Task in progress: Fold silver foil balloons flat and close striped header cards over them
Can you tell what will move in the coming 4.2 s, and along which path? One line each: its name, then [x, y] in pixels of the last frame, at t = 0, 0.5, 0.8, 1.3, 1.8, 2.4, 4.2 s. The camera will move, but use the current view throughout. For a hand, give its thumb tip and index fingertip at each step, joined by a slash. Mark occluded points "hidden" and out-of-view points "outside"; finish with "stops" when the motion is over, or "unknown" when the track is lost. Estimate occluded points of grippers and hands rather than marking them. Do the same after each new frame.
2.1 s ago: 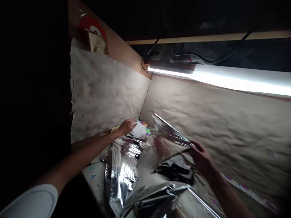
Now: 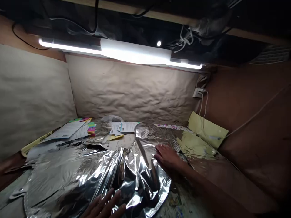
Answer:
silver foil balloon: [134, 173] [148, 167] [156, 162] [191, 168] [187, 165] [206, 174] [150, 148]
right hand: [158, 155]/[157, 146] [209, 164]/[207, 162] outside outside [209, 167]/[205, 166] outside/[290, 210] [202, 169]/[203, 161]

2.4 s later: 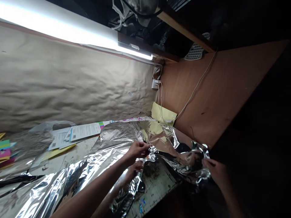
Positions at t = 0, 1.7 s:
silver foil balloon: [161, 156] [107, 152]
left hand: [154, 145]/[149, 152] [74, 185]/[67, 198]
right hand: [206, 156]/[205, 159] [160, 152]/[162, 144]

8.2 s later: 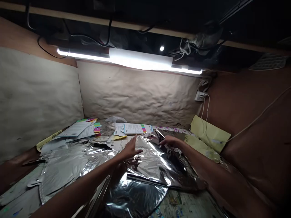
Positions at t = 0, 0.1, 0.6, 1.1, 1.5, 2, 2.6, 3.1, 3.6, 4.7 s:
silver foil balloon: [160, 162] [155, 153] [152, 173] [151, 171] [151, 170] [153, 185] [151, 186] [150, 174] [155, 177] [152, 176]
left hand: [142, 150]/[137, 135] [140, 140]/[132, 126] [134, 167]/[140, 168] [135, 174]/[134, 185] [135, 170]/[132, 172] [134, 189]/[139, 174] [133, 194]/[146, 182] [133, 171]/[132, 157] [143, 185]/[146, 168] [143, 184]/[145, 166]
right hand: [157, 139]/[161, 141] [156, 137]/[161, 137] [169, 167]/[165, 169] [167, 178]/[165, 176] [168, 175]/[172, 184] [178, 205]/[175, 179] [172, 208]/[167, 209] [164, 163]/[167, 172] [165, 170]/[165, 168] [158, 188]/[158, 169]

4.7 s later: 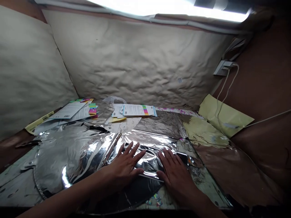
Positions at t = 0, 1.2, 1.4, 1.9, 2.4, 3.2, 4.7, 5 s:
silver foil balloon: [152, 161] [144, 162] [145, 158] [148, 171] [157, 188] [159, 158] [156, 157] [157, 160]
left hand: [142, 169]/[145, 151] [133, 181]/[136, 162] [132, 171]/[130, 149] [132, 183]/[141, 163] [133, 204]/[153, 185] [150, 159]/[150, 151] [150, 164]/[148, 139] [159, 166]/[160, 147]
right hand: [158, 173]/[159, 154] [152, 164]/[152, 176] [148, 160]/[150, 163] [154, 175]/[158, 155] [172, 212]/[162, 183] [168, 166]/[176, 151] [158, 171]/[158, 149] [156, 172]/[156, 152]

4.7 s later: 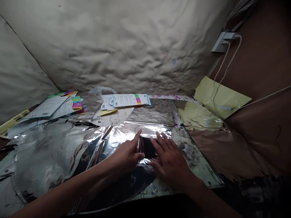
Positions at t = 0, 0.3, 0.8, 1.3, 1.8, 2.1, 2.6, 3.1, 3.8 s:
silver foil balloon: [150, 148] [152, 150] [153, 171] [185, 143] [161, 125] [157, 132] hidden hidden hidden
striped header card: [131, 100] [131, 100] [131, 100] [131, 100] [132, 98] [139, 109] [139, 119] [132, 119] [131, 122]
left hand: [144, 156]/[142, 130] [153, 157]/[154, 137] [151, 188]/[154, 158] [132, 116]/[133, 106] [118, 107]/[124, 100] [117, 119]/[128, 111] [116, 115]/[106, 103] [119, 119]/[120, 115] [116, 119]/[115, 107]
right hand: [153, 162]/[152, 140] [151, 162]/[151, 143] [194, 210]/outside [189, 139]/[184, 129] [164, 124]/[167, 112] [164, 117]/[168, 107] [155, 113]/[154, 106] [157, 113]/[159, 107] [145, 125]/[143, 121]

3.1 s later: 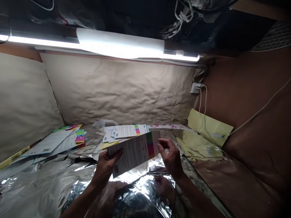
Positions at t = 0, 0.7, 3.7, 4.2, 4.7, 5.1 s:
silver foil balloon: hidden hidden outside [218, 217] [157, 164] [141, 162]
striped header card: [134, 152] [133, 155] [131, 166] [134, 171] [126, 165] [120, 161]
left hand: [124, 152]/[124, 148] [122, 152]/[120, 140] [135, 186]/[140, 154] [137, 194]/[143, 156] [131, 178]/[138, 153] [129, 175]/[137, 151]
right hand: [158, 145]/[159, 138] [148, 158]/[146, 154] outside outside [153, 168]/[156, 167] [140, 158]/[139, 159]

